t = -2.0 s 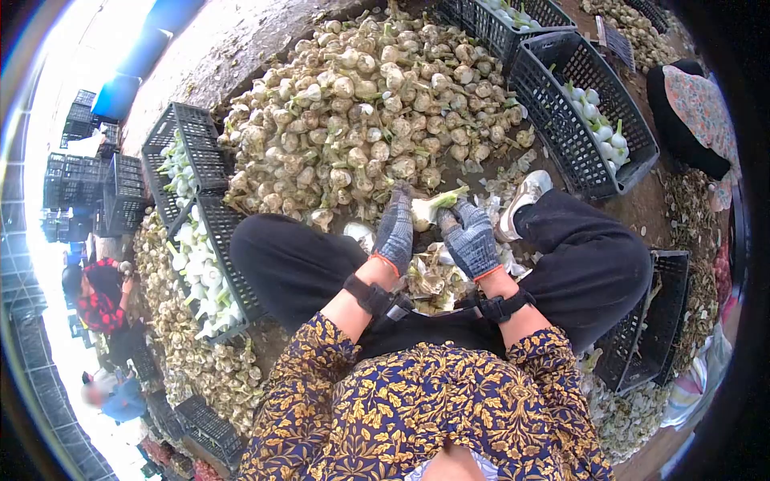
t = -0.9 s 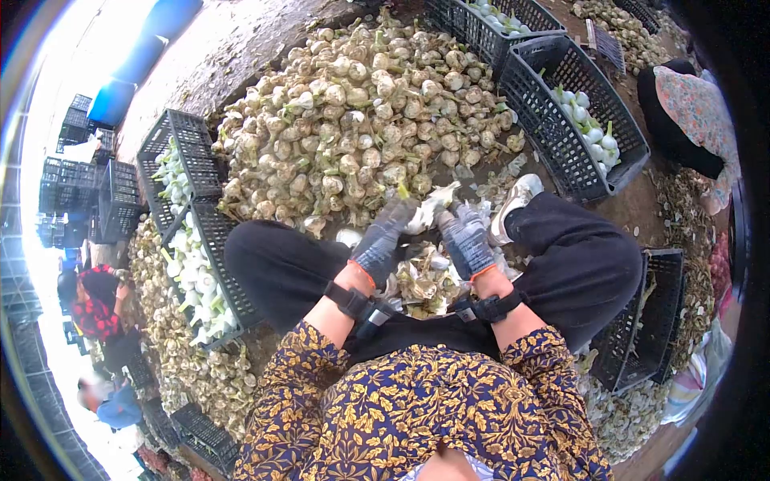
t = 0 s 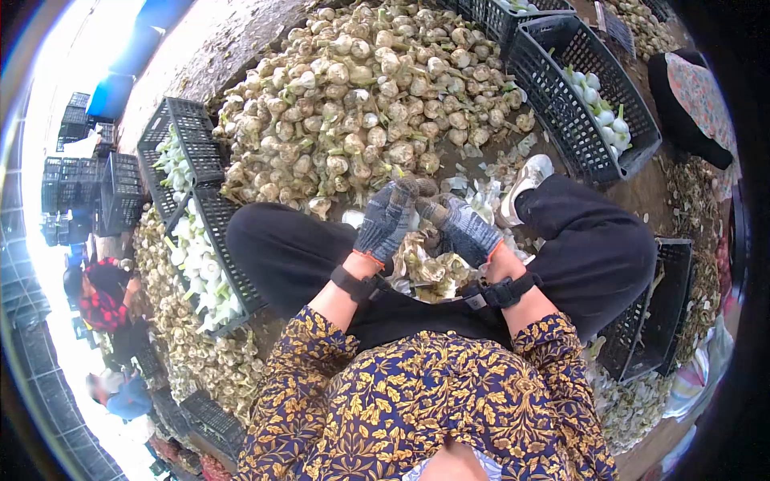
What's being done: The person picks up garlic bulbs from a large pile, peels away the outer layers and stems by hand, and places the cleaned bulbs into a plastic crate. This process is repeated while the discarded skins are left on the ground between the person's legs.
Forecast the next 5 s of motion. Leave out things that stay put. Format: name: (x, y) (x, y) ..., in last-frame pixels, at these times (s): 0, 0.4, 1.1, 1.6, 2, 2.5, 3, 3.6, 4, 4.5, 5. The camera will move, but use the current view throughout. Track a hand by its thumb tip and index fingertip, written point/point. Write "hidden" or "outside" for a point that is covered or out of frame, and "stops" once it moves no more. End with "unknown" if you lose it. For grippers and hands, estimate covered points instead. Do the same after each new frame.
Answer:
garlic bulb with green stem: (409, 212) (409, 216) (413, 210) (412, 209) (412, 206) (402, 208) (392, 209) (326, 181) hidden hidden hidden
left hand: (410, 185)/(421, 188) (405, 182)/(415, 192) (401, 201)/(402, 182) (405, 191)/(405, 185) (405, 184)/(408, 182) (396, 181)/(401, 185) (389, 183)/(389, 186) (299, 172)/(314, 169) (210, 125)/(217, 126) (356, 123)/(355, 111) (353, 119)/(341, 113)
right hand: (417, 207)/(420, 214) (430, 220)/(433, 218) (422, 203)/(427, 201) (427, 204)/(419, 206) (427, 209)/(423, 211) (428, 216)/(419, 200) (414, 215)/(406, 203) (398, 244)/(397, 229) (395, 243)/(393, 228) (408, 233)/(406, 219) (409, 227)/(412, 221)

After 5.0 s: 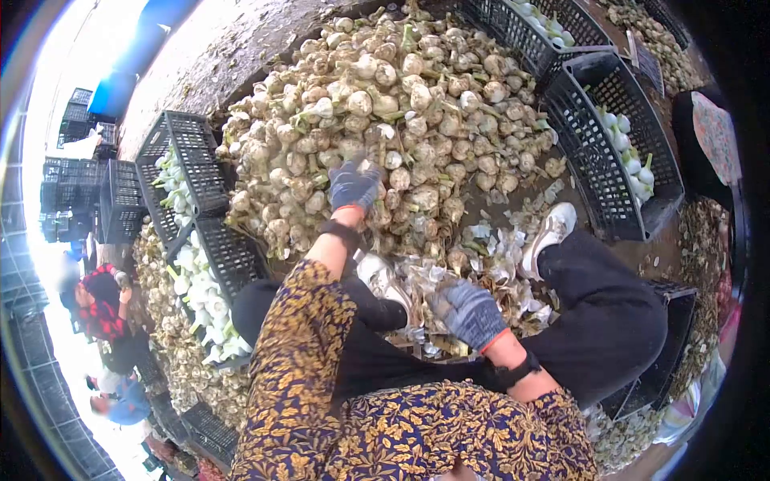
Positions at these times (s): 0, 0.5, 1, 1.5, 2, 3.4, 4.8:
garlic bulb with green stem: (354, 153) (461, 262) (468, 282) (460, 281) (458, 285) (459, 280) (427, 279)
left hand: (378, 167)/(364, 156) (456, 264)/(453, 239) (463, 283)/(460, 261) (456, 284)/(455, 266) (446, 278)/(451, 262) (454, 283)/(457, 266) (409, 259)/(420, 252)
right hand: (438, 304)/(440, 294) (475, 276)/(467, 257) (483, 283)/(470, 277) (469, 288)/(464, 279) (473, 296)/(474, 286) (481, 280)/(478, 269) (457, 293)/(453, 282)

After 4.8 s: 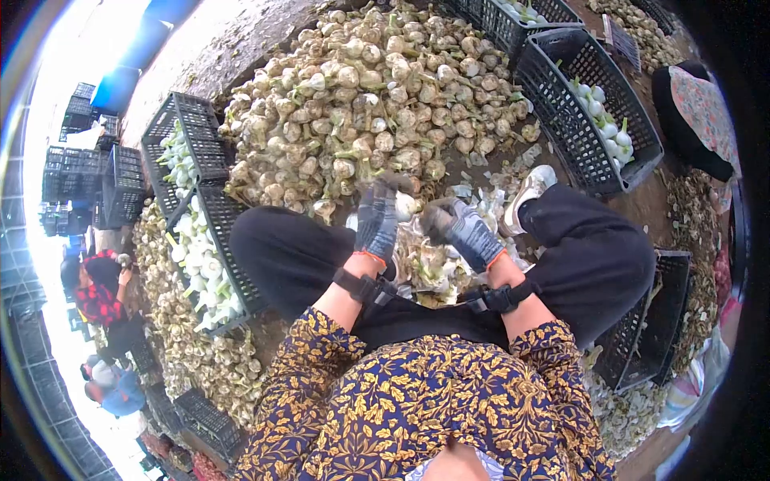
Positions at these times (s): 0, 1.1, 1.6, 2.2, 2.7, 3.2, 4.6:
garlic bulb with green stem: (404, 207) (406, 201) (334, 187) hidden hidden hidden hidden
garlic bulb with green stem: hidden hidden hidden hidden (338, 114) (421, 195) (425, 208)
left hand: (386, 185)/(397, 184) (388, 183)/(398, 182) (312, 172)/(327, 172) (329, 123)/(318, 122) (340, 120)/(329, 119) (434, 196)/(419, 193) (433, 208)/(419, 191)
right hand: (430, 213)/(429, 209) (445, 199)/(441, 195) (425, 237)/(424, 228) (416, 243)/(418, 236) (423, 225)/(425, 212) (430, 216)/(436, 190) (450, 213)/(454, 210)

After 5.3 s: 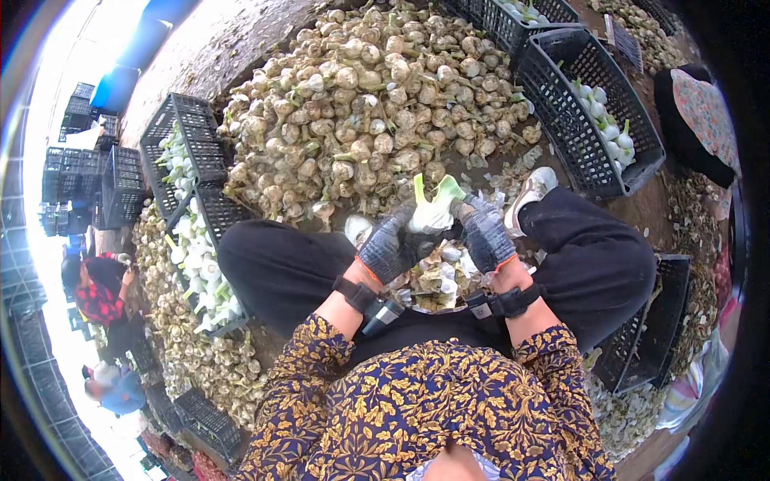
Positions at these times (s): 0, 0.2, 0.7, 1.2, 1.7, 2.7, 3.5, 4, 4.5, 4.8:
garlic bulb with green stem: (426, 216) (427, 221) (405, 199) (407, 215) (419, 228) (396, 205) (423, 209) (596, 72) hidden hidden
white and green garlic husk: (446, 197) (453, 194) (467, 187) (444, 277) stops
left hand: (412, 204)/(429, 201) (425, 204)/(426, 202) (389, 185)/(410, 190) (393, 189)/(400, 194) (421, 202)/(429, 200) (379, 185)/(398, 185) (409, 183)/(423, 190) (519, 103)/(523, 103) (376, 147)/(357, 132) (371, 158)/(348, 142)
right hand: (454, 213)/(453, 208) (448, 212)/(451, 203) (467, 205)/(465, 197) (429, 228)/(435, 220) (431, 227)/(432, 222) (449, 235)/(449, 216) (437, 250)/(441, 239) (480, 217)/(476, 196) (438, 234)/(439, 219) (437, 232)/(436, 221)

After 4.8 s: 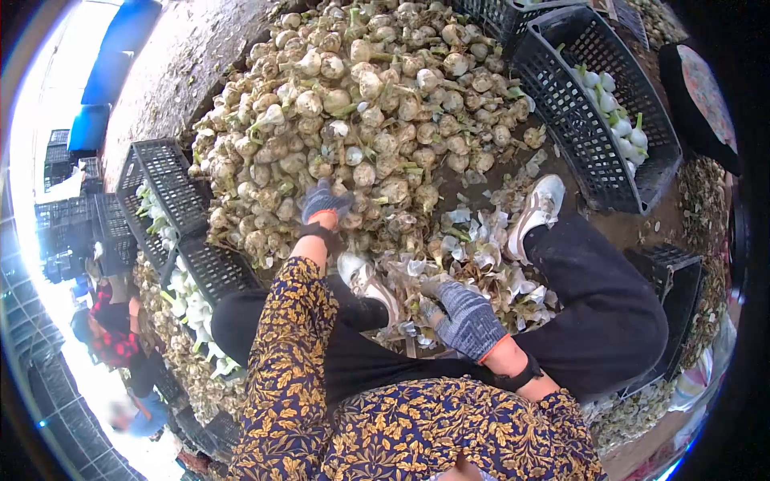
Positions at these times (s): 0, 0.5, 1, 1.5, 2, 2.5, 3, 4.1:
yellowish garlic bulb with stem: hidden (424, 242) (434, 291) (433, 302) (432, 303) (432, 301) (423, 292) (424, 296)
left hand: (352, 196)/(324, 178) (409, 239)/(420, 216) (429, 280)/(432, 261) (424, 289)/(427, 271) (423, 291)/(426, 272) (419, 284)/(423, 263) (406, 266)/(425, 254) (419, 286)/(416, 273)
right hand: (431, 307)/(431, 290) (464, 254)/(444, 259) (453, 264)/(442, 272) (454, 286)/(443, 280) (452, 297)/(445, 279) (457, 292)/(449, 280) (455, 284)/(457, 265) (456, 299)/(445, 285)

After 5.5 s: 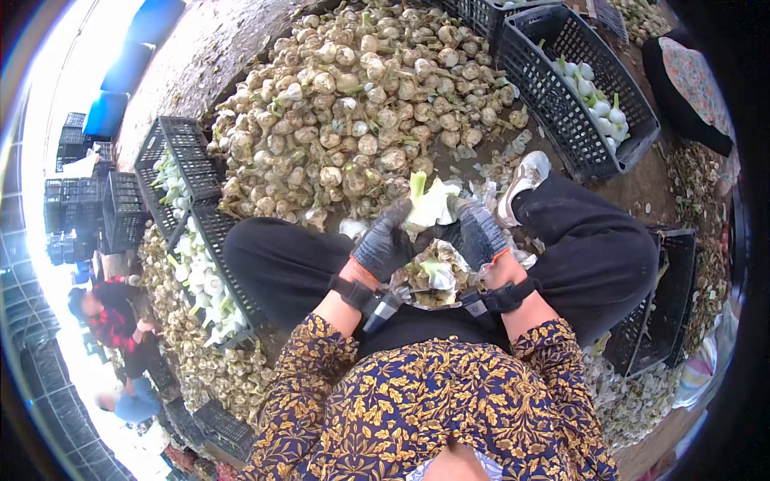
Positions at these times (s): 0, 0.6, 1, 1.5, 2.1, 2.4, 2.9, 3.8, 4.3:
yellowish garlic bulb with stem: (420, 213) (417, 214) (388, 213) (406, 233) (406, 230) (403, 225) (398, 210) (620, 90) hidden
left hand: (408, 202)/(423, 194) (399, 191)/(416, 196) (364, 193)/(385, 195) (399, 205)/(409, 201) (393, 195)/(402, 209) (382, 198)/(388, 192) (381, 191)/(404, 194) (416, 90)/(425, 97) (428, 180)/(421, 164)
right hand: (446, 208)/(439, 206) (460, 194)/(447, 200) (438, 229)/(448, 219) (414, 224)/(421, 235) (436, 226)/(438, 211) (426, 220)/(423, 221) (460, 190)/(466, 185) (437, 254)/(446, 247) (425, 252)/(433, 246)

